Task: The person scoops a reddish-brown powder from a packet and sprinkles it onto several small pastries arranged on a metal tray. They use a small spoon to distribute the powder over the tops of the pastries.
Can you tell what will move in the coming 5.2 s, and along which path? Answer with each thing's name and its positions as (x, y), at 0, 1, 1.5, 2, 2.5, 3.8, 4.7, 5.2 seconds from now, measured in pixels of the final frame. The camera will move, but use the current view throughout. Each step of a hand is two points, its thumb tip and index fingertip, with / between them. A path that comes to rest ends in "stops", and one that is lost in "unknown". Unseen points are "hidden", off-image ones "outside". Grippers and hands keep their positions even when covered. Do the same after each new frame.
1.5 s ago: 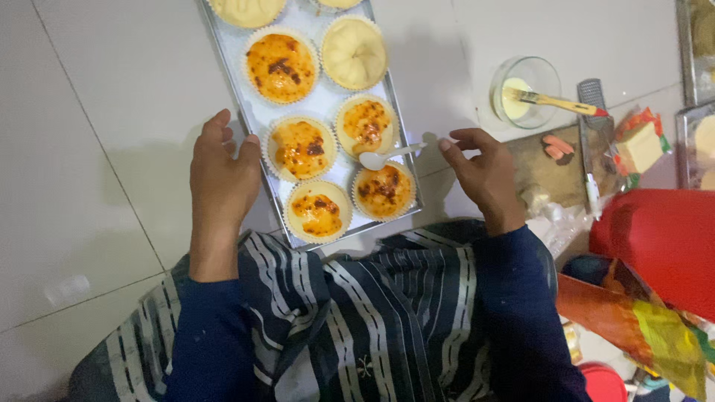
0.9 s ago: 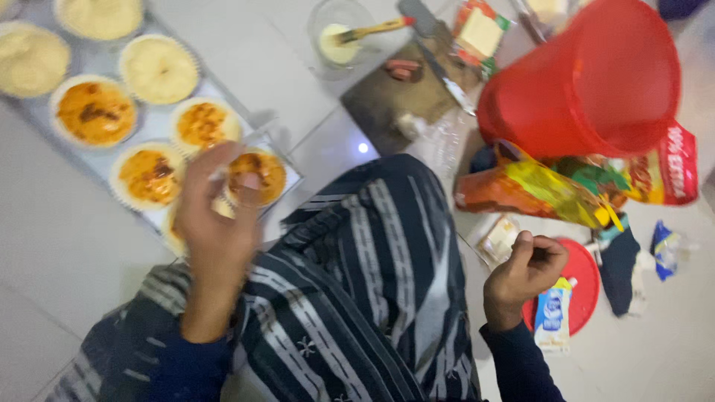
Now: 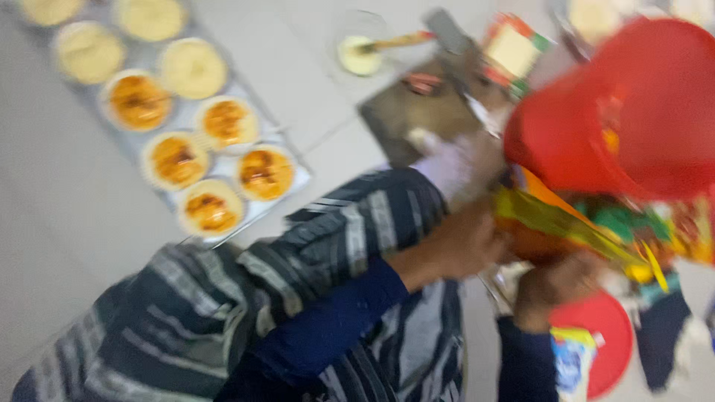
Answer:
orange and yellow sauce packet: (555, 231) (515, 233) (483, 222) (490, 209) (481, 208) (484, 213) (479, 209) (477, 209)
left hand: (506, 236)/(505, 235) (497, 230)/(488, 201) (457, 207)/(453, 184) (447, 187)/(445, 170) (423, 166)/(422, 150) (396, 163)/(408, 166) (394, 157)/(409, 155) (389, 157)/(406, 152)
right hand: (570, 265)/(585, 254) (572, 236)/(576, 229) (503, 237)/(524, 200) (501, 274)/(489, 227) (500, 270)/(491, 228) (503, 277)/(494, 225) (499, 270)/(490, 231) (500, 271)/(491, 236)

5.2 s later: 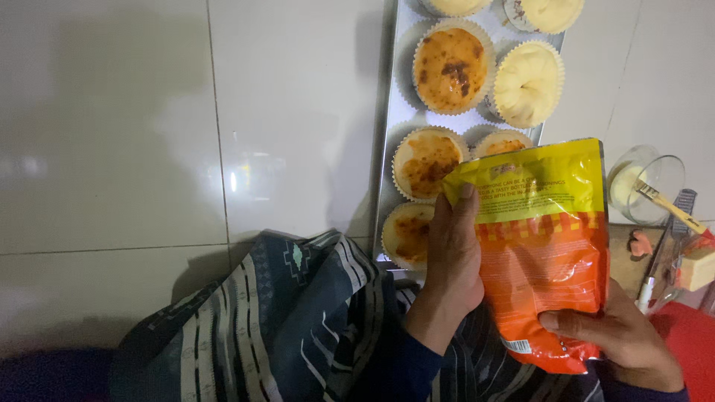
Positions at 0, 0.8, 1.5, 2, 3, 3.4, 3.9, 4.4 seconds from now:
orange and yellow sauce packet: (536, 251) (544, 260) (542, 250) (538, 252) (520, 336) (521, 335) (520, 332) (516, 329)
left hand: (467, 187)/(479, 177) (462, 187)/(480, 184) (494, 194)/(491, 173) (505, 198)/(502, 175) (477, 283)/(486, 256) (472, 278)/(482, 253) (450, 264)/(462, 258) (451, 259)/(458, 261)
right hand: (546, 319)/(535, 275) (550, 329)/(544, 273) (551, 320)/(546, 285) (535, 323)/(527, 275) (517, 381)/(507, 332) (520, 383)/(507, 344) (522, 378)/(516, 325) (517, 376)/(511, 325)

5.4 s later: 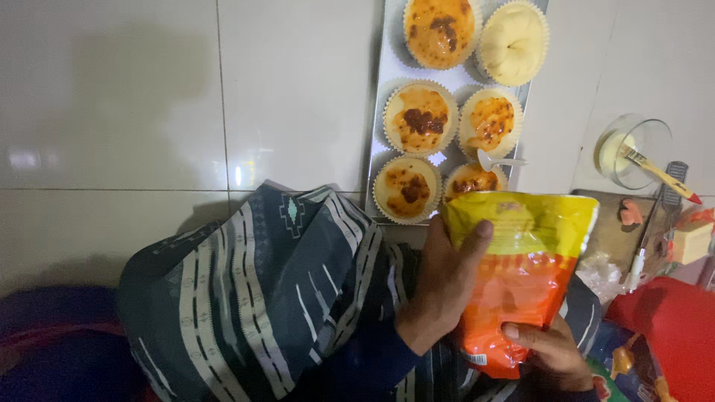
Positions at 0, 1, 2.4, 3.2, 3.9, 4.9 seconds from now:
orange and yellow sauce packet: (515, 279) (595, 208) (577, 302) (588, 227) (613, 230) outside
left hand: (487, 226)/(473, 207) (553, 153)/(556, 144) (548, 245)/(550, 228) (559, 163)/(555, 153) (613, 185)/(587, 182) outside/(684, 174)
right hand: (508, 332)/(502, 282) (586, 263)/(577, 230) (561, 349)/(555, 304) (564, 283)/(564, 240) (555, 277)/(547, 238) (627, 207)/outside

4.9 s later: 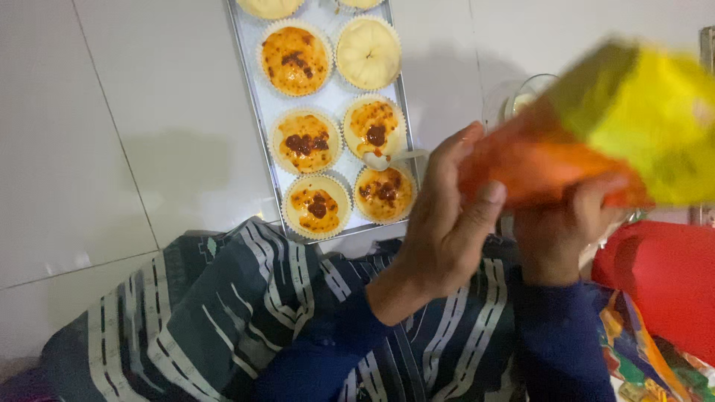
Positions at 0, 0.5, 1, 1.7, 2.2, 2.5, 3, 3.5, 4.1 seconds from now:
orange and yellow sauce packet: (587, 140) (512, 13) (513, 23) stops
left hand: (488, 192)/(472, 133) (438, 185)/(425, 147) (433, 196)/(426, 156) (300, 179)/(300, 146) (279, 155)/(275, 130) (276, 148)/(273, 128) (265, 144)/(267, 126) (264, 143)/(268, 128) (267, 144)/(271, 130)
right hand: (536, 169)/(616, 176) (531, 14)/(512, 13) (532, 28)/(561, 18) (424, 170)/(421, 145) (420, 168)/(415, 152) (416, 174)/(414, 160) (418, 184)/(418, 167) (417, 182)/(417, 165) (412, 178)/(405, 168)

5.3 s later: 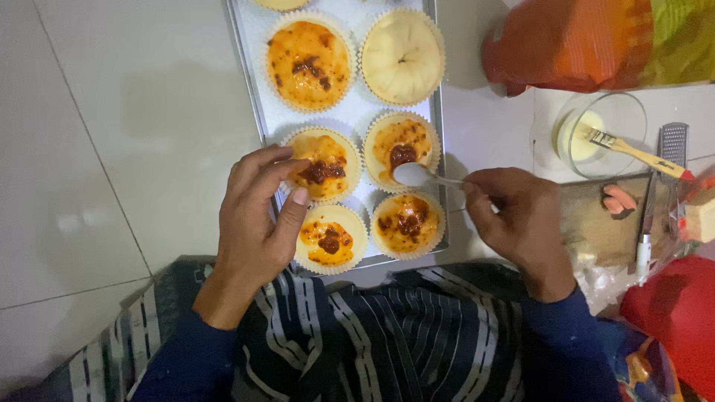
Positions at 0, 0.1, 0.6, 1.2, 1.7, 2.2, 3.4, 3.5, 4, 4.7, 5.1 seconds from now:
small white plastic spoon: (439, 180) (459, 174) (436, 184) (436, 173) (415, 193) (462, 167) (418, 181) (402, 188) (436, 182) (453, 149) (462, 136)
right hand: (469, 183)/(467, 185) (484, 183)/(479, 186) (472, 192)/(465, 193) (460, 189)/(451, 184) (422, 201)/(431, 196) (474, 163)/(474, 167) (428, 182)/(425, 190) (421, 196)/(413, 198) (445, 183)/(439, 186) (467, 143)/(466, 145) (473, 132)/(469, 125)

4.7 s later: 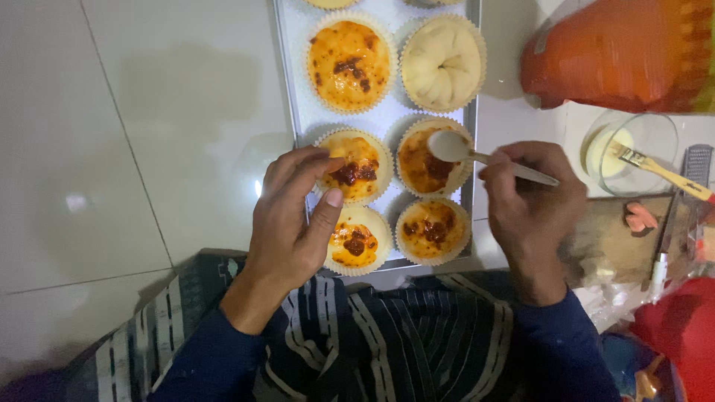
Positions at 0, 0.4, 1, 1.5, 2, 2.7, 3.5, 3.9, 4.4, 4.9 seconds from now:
small white plastic spoon: (489, 160) (498, 147) (505, 146) (492, 148) (477, 156) (512, 178) (496, 185) (531, 159) (535, 156) (509, 175)
right hand: (503, 154)/(501, 156) (509, 144)/(505, 137) (515, 137)/(509, 144) (496, 141)/(496, 148) (487, 147)/(485, 156) (517, 174)/(517, 174) (497, 187)/(494, 191) (539, 153)/(539, 155) (539, 148)/(539, 154) (511, 175)/(503, 180)

